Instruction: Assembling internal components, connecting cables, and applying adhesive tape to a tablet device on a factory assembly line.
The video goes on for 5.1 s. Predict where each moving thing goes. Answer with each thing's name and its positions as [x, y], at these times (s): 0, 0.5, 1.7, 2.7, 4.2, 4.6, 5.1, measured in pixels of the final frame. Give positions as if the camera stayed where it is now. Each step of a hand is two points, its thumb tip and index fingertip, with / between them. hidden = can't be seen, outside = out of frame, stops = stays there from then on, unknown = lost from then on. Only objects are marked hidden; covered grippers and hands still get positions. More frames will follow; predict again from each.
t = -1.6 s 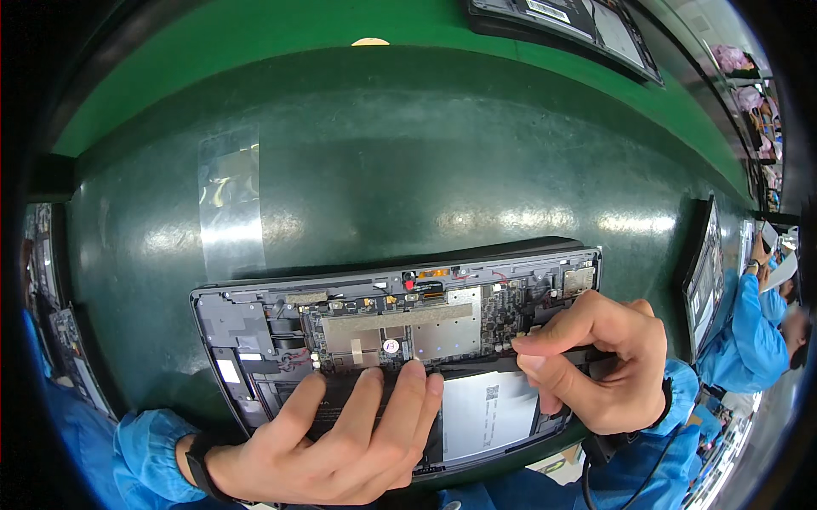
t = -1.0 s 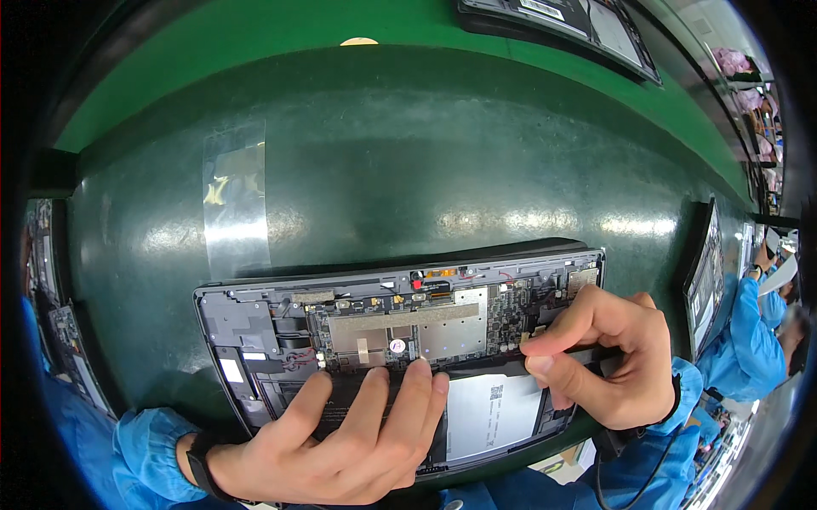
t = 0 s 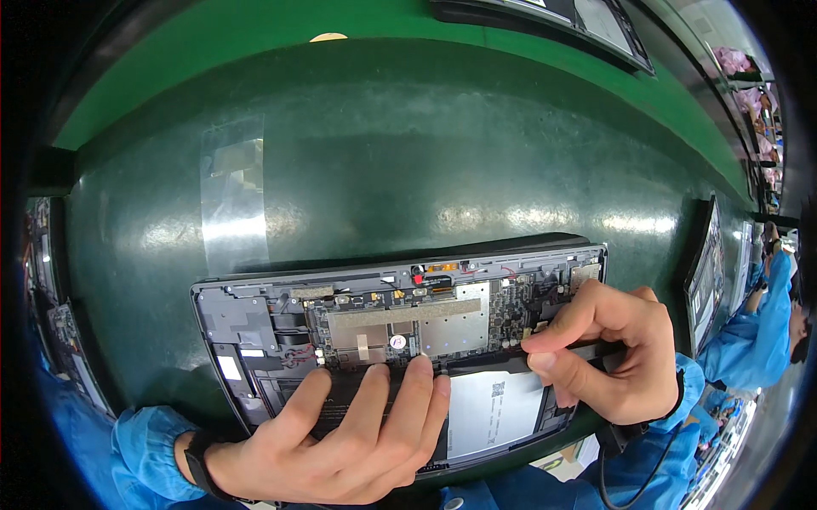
black tweezers: [537, 360] [541, 361] [534, 356] [465, 439] [498, 478] outside [414, 426]
right hand: [536, 360]/[543, 351] [540, 359]/[544, 350] [529, 350]/[537, 351] [482, 382]/[456, 364] [510, 476]/[513, 457] outside [386, 442]/[374, 425]

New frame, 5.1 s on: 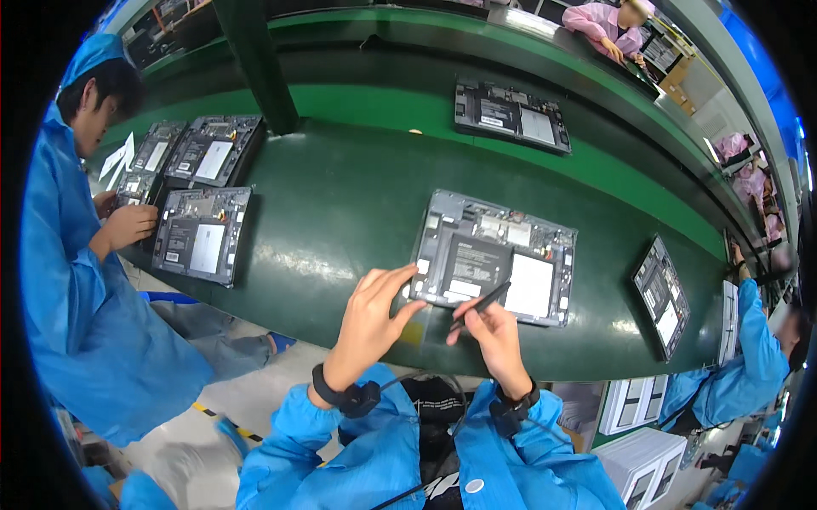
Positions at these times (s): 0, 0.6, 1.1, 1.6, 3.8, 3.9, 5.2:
black tweezers: [481, 305] [482, 301] [466, 325] [466, 304] [577, 293] [576, 293] [550, 283]
left hand: [418, 306]/[413, 270] [399, 366]/[401, 339] [404, 365]/[414, 352] [402, 374]/[400, 367] [476, 286]/[519, 262] [473, 290]/[517, 266] [474, 294]/[512, 270]
right hand: [465, 312]/[456, 312] [476, 302]/[467, 296] [441, 329]/[444, 328] [446, 309]/[447, 301] [575, 280]/[565, 285] [572, 279]/[562, 284] [542, 265]/[536, 271]

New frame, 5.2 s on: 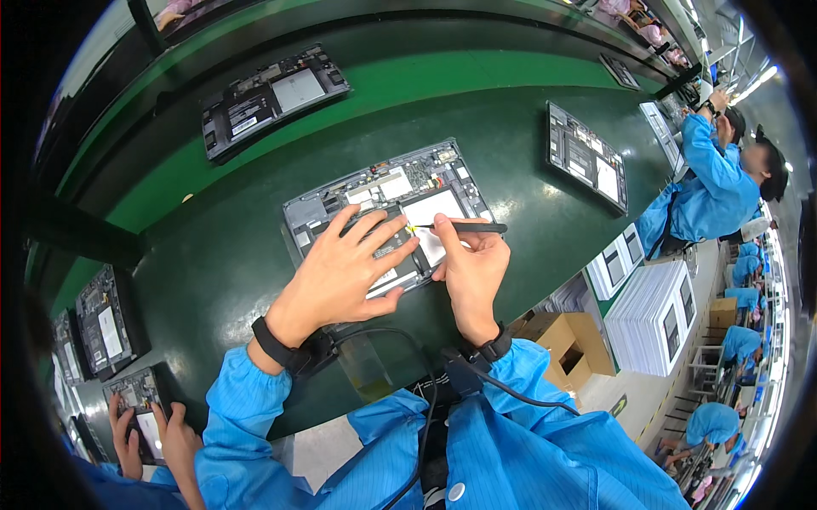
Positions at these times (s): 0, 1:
black tweezers: [463, 227] [380, 55]
left hand: [394, 289]/[415, 241] [179, 139]/[184, 140]
right hand: [443, 216]/[441, 222] [366, 63]/[365, 74]

